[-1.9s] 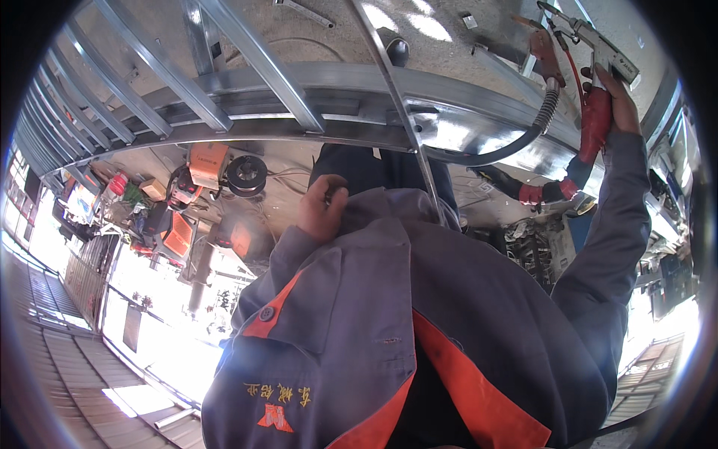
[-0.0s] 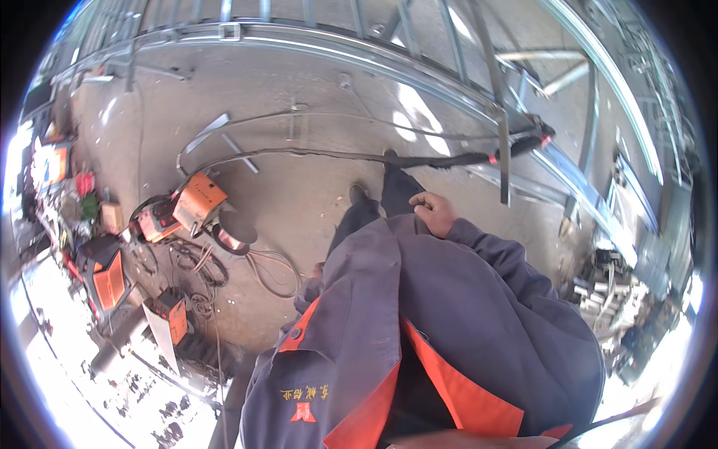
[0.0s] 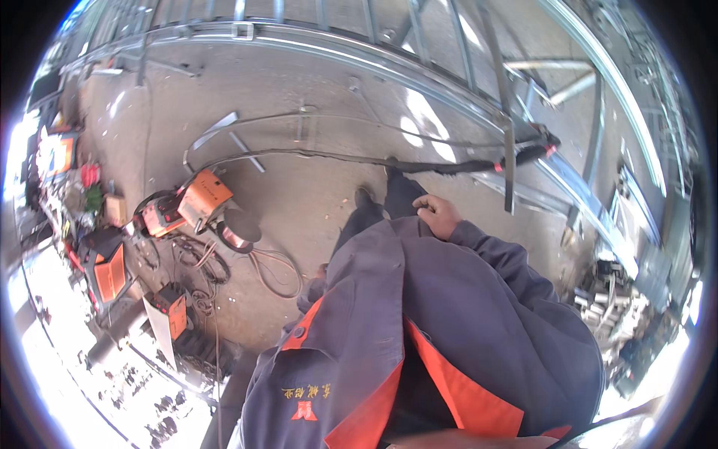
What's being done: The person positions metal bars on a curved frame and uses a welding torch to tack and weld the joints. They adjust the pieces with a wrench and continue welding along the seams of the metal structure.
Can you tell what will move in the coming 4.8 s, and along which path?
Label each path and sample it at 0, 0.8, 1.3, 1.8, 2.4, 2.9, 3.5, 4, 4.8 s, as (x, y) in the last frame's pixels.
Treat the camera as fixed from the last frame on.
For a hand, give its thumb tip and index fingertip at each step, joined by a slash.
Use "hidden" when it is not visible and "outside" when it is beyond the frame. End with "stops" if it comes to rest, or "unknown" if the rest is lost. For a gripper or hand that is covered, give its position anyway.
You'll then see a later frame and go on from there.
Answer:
large steel adjustable wrench: (366, 102) (366, 102) (366, 102) (366, 102) (365, 105) (328, 123) (385, 98) (423, 50) (403, 22)
left hand: (324, 266)/(325, 262) (338, 280)/(336, 279) (307, 257)/(305, 258) (315, 227)/(307, 228) (300, 215)/(293, 218) (310, 210)/(305, 214) (393, 113)/(402, 123) (441, 101)/(446, 112) (405, 63)/(417, 80)
right hand: (419, 211)/(414, 203) (392, 169)/(387, 161) (385, 165)/(391, 164) (381, 137)/(389, 131) (370, 126)/(375, 127) (344, 129)/(348, 129) (428, 199)/(434, 185) (459, 168)/(469, 160) (444, 88)/(443, 97)

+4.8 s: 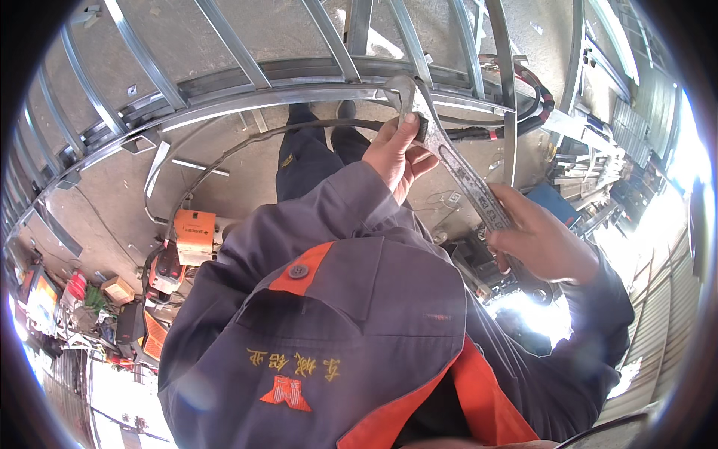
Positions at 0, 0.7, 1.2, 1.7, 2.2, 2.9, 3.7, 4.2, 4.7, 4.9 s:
large steel adjustable wrench: (462, 174) (430, 152) (429, 142) (435, 134) (435, 130) (454, 117) (492, 178) (547, 198) (522, 233) (530, 240)
left hand: (409, 111)/(425, 123) (413, 121)/(420, 131) (397, 116)/(409, 131) (400, 121)/(412, 132) (423, 132)/(409, 125) (416, 142)/(390, 121) (455, 228)/(461, 218) (468, 215)/(466, 211) (487, 262)/(493, 241) (487, 280)/(501, 251)
right hand: (497, 240)/(480, 198) (469, 227)/(454, 183) (466, 221)/(450, 172) (463, 236)/(448, 174) (468, 249)/(447, 195) (483, 292)/(469, 266) (472, 326)/(489, 315) (472, 321)/(485, 312) (467, 311)/(473, 294) (476, 315)/(477, 291)

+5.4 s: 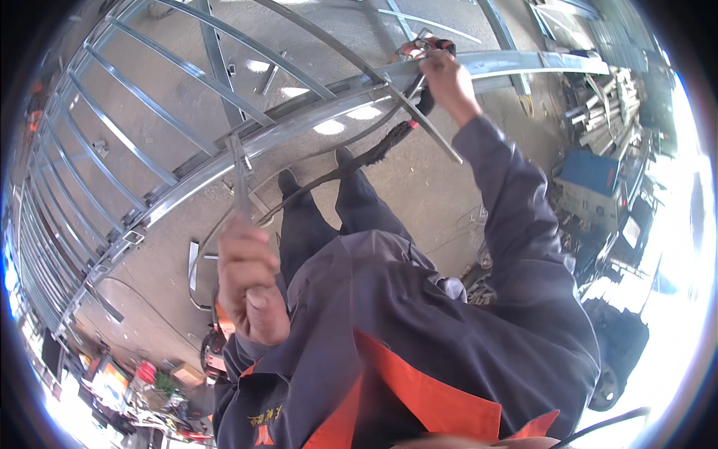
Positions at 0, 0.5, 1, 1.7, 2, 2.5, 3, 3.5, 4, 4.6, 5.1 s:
large steel adjustable wrench: (241, 196) (259, 179) (262, 185) (289, 216) (272, 213) (263, 208) (253, 203) (253, 201) (247, 200) (246, 199) (223, 199)
welding torch with red handle: (411, 49) (400, 39) (498, 53) (507, 236) (476, 231) (402, 198) (374, 164) (368, 152) stops
left hand: (266, 305)/(269, 282) (272, 294)/(278, 287) (275, 285)/(272, 279) (260, 277)/(259, 258) (235, 289)/(245, 265) (216, 280)/(237, 265) (215, 289)/(227, 275) (227, 296)/(239, 281) (225, 304)/(235, 284) (234, 304)/(235, 286) (193, 316)/(207, 292)
right hand: (422, 61)/(423, 55) (405, 50)/(407, 41) (496, 125)/(502, 113) (476, 278)/(478, 250) (454, 262)/(450, 234) (399, 229)/(399, 195) (378, 173)/(370, 154) (372, 165)/(364, 144) (373, 164)/(362, 144) (371, 164)/(359, 145) (367, 168)/(357, 150)

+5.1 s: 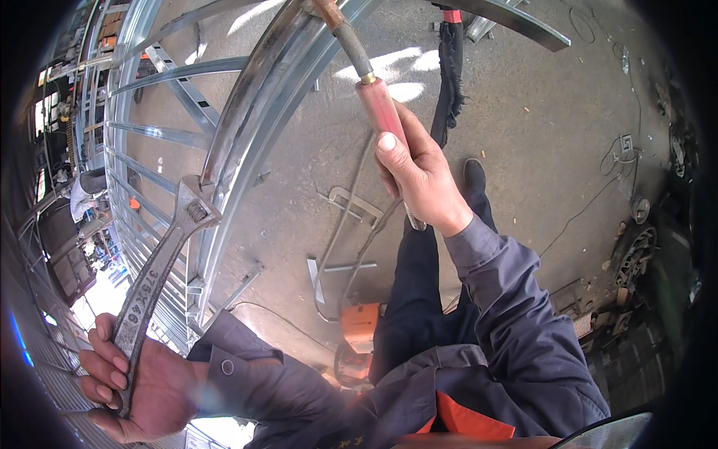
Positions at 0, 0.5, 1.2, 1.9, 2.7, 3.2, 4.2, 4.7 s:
right hand: (377, 136)/(374, 109) (373, 129)/(373, 102) (371, 134)/(376, 103) (378, 130)/(387, 89) stops

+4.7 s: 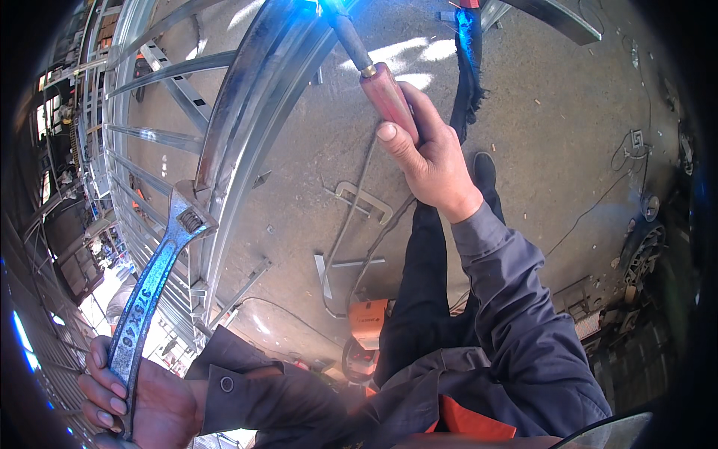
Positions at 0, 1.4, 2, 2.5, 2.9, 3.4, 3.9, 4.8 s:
right hand: (376, 131)/(396, 84) (382, 129)/(391, 87) (380, 132)/(393, 88) (383, 130)/(401, 81) (384, 129)/(401, 81) (386, 131)/(400, 85) (388, 135)/(401, 89) (393, 129)/(404, 85)

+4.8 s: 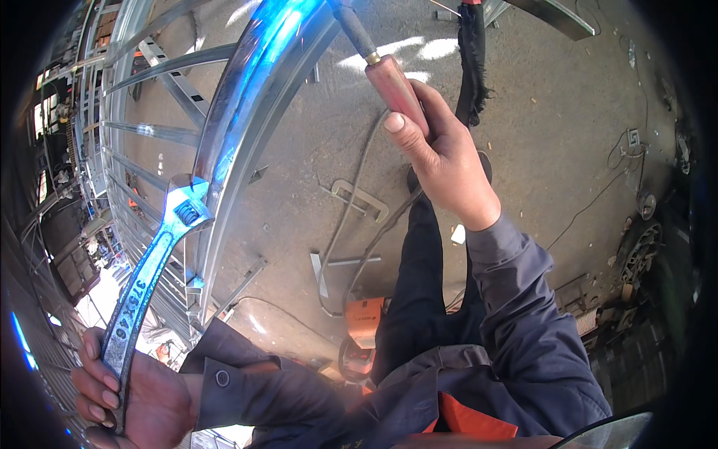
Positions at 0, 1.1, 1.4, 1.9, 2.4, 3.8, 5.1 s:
welding torch with red handle: (396, 92) (385, 91) (394, 90) (415, 105) (391, 98) (388, 89) (392, 91)
right hand: (389, 120)/(400, 79) (374, 123)/(388, 95) (382, 119)/(393, 95) (404, 138)/(407, 110) (381, 129)/(389, 91) (376, 123)/(389, 90) (381, 123)/(391, 93)

